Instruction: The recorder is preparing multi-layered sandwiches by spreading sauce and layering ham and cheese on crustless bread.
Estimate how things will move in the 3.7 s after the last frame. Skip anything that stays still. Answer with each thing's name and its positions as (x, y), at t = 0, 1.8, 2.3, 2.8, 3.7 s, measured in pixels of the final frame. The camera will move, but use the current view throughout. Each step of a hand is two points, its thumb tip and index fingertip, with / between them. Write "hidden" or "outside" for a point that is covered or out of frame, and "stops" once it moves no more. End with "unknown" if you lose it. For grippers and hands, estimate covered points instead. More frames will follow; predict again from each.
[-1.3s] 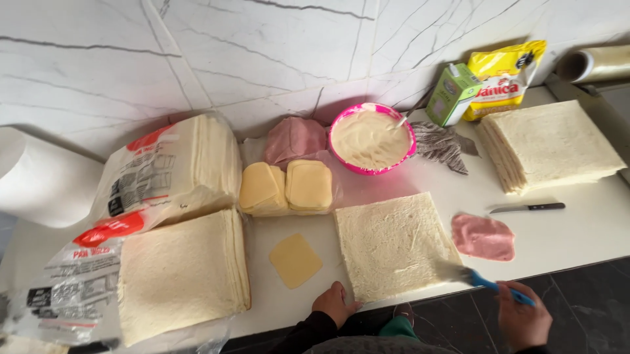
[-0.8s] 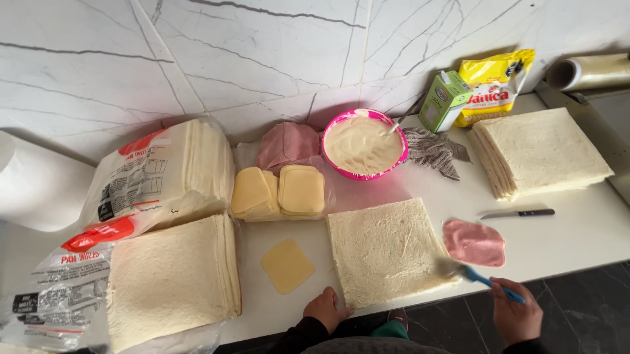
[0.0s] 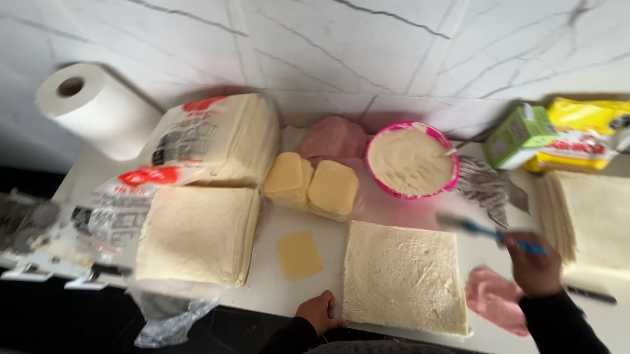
blue pastry brush: (487, 233) (451, 183) stops
small stack of ham slices: hidden (328, 124) (337, 98) (293, 249) (278, 262)
left hand: (346, 325)/(329, 310) (334, 148)/(335, 148) (350, 94)/(352, 97) (295, 225)/(297, 220) (302, 255)/(297, 255)

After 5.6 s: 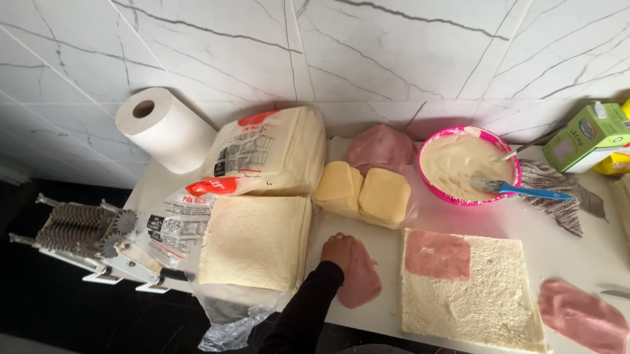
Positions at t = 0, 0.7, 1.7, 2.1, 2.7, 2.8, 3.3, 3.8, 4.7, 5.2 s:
small stack of ham slices: (357, 276) (357, 276) (357, 276) (357, 276) (349, 280) (350, 280) (352, 281) (357, 276) (345, 273) (345, 273)
square ham slice: (356, 270) (354, 276) (411, 313) (427, 323) (428, 307) stops
thin ham slice: (583, 316) (583, 316) (583, 316) (583, 316) (583, 316) (583, 316) (583, 316) (583, 316) (578, 321) (624, 319)
left hand: (350, 246)/(351, 239) (355, 249)/(357, 249) (406, 302)/(416, 297) (401, 301)/(406, 293) (340, 251)/(341, 248) (343, 249)/(343, 247) (348, 246)/(350, 244) (351, 255)/(352, 248) (518, 284)/(523, 280) outside/(610, 317)
right hand: (597, 312)/(555, 269) (508, 336)/(492, 319) (420, 325)/(413, 283) (450, 317)/(448, 308) (436, 324)/(434, 307) (441, 325)/(439, 308) (451, 336)/(448, 321) (447, 331)/(444, 320) (612, 329)/(619, 329) (622, 328)/(611, 312)

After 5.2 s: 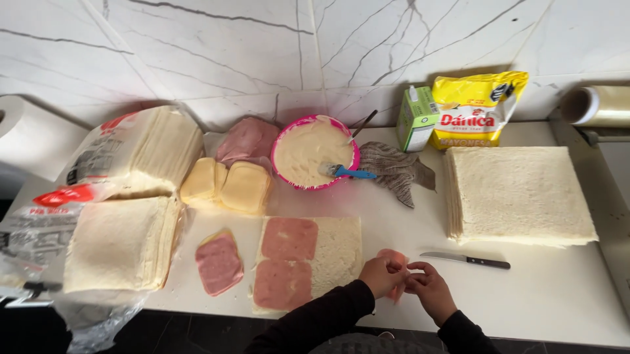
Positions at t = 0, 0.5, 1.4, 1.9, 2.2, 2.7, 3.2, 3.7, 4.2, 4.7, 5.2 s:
black-handled knife: (467, 260) (467, 260) (495, 288) (419, 263) (478, 304) (477, 270) stops
thin ham slice: (395, 272) (400, 254) (414, 263) (416, 263) (416, 264) (377, 268) (341, 293) (350, 288) stops
partial ham slice: hidden hidden (391, 225) (391, 225) (391, 225) (391, 225) (391, 225) (415, 218) (418, 248) (349, 224) (347, 235)
left hand: (406, 269)/(399, 271) (367, 244)/(371, 245) (390, 278)/(380, 263) (392, 270)/(397, 256) (395, 249)/(390, 240) (364, 267)/(361, 260) (324, 291)/(315, 279) (412, 212)/(407, 207) (407, 254)/(406, 250) (338, 222)/(336, 220) (319, 253)/(325, 251)
right hand: (409, 279)/(407, 266) (430, 241)/(430, 235) (502, 306)/(499, 287) (437, 285)/(423, 262) (493, 330)/(477, 305) (390, 276)/(388, 264) (357, 293)/(365, 284) (434, 306)/(442, 300) (414, 261)/(420, 220) (368, 231)/(360, 224) (362, 261)/(345, 254)

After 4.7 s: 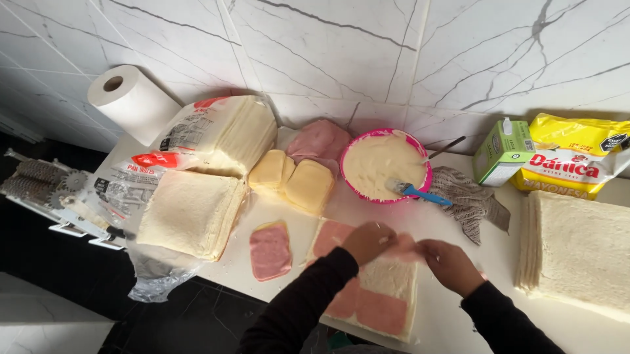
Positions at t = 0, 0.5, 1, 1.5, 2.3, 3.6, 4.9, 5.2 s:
blue pastry brush: (418, 193) (418, 193) (419, 189) (369, 239) (279, 248) (310, 311) (389, 186) (415, 199)
partial ham slice: (404, 247) (396, 257) (390, 258) stops
left hand: (394, 242)/(392, 239) (365, 268)/(371, 267) (337, 293)/(348, 286) (251, 262)/(248, 261) (238, 256)/(236, 256) stops
right hand: (423, 259)/(416, 250) (408, 288)/(391, 276) (426, 197)/(432, 188) (384, 253)/(384, 242) (299, 264)/(295, 253) (336, 331)/(335, 321) (397, 193)/(403, 190) (434, 208)/(434, 208)

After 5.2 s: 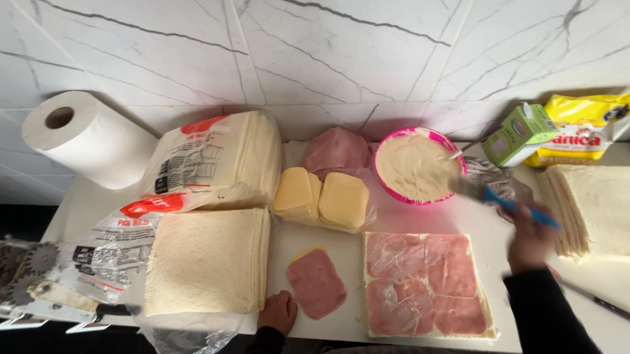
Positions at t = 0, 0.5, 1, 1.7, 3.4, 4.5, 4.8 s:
blue pastry brush: (502, 202) (463, 277) (477, 334) (462, 272) (443, 193) stops
square crustless bread slice: (204, 262) (204, 262) (204, 262) (204, 262) (215, 257) (303, 254) (410, 277)
left hand: (295, 299)/(289, 301) (294, 301)/(289, 302) (291, 298)/(286, 299) (313, 312)/(308, 312) (166, 248)/(150, 249) (312, 236)/(327, 216) (371, 255)/(374, 232)
right hand: (522, 207)/(518, 206) (478, 299)/(471, 282) outside/(478, 346) (490, 260)/(482, 259) (441, 249)/(440, 258) (374, 282)/(369, 273) (460, 293)/(451, 277)

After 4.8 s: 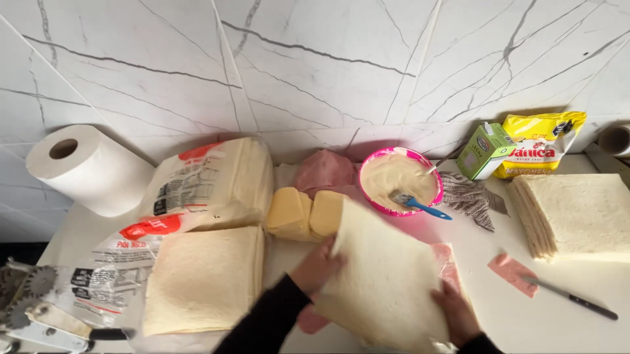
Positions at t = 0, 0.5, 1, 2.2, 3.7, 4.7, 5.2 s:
blue pastry brush: (420, 206) (420, 206) (420, 206) (416, 204) (389, 266) (413, 236) (451, 203)
square crustless bread slice: (386, 278) (419, 286) (421, 283) (415, 282) stops
left hand: (346, 257)/(349, 237) (374, 282)/(362, 269) (381, 298)/(360, 278) (309, 306)/(304, 300) (290, 312)/(285, 322) (291, 314)/(285, 323) (284, 319)/(277, 326)
right hand: (434, 290)/(426, 277) (459, 280)/(462, 265) (457, 303)/(456, 279) (426, 210)/(429, 199) (405, 246)/(402, 249) (433, 225)/(426, 228) (479, 195)/(474, 202)

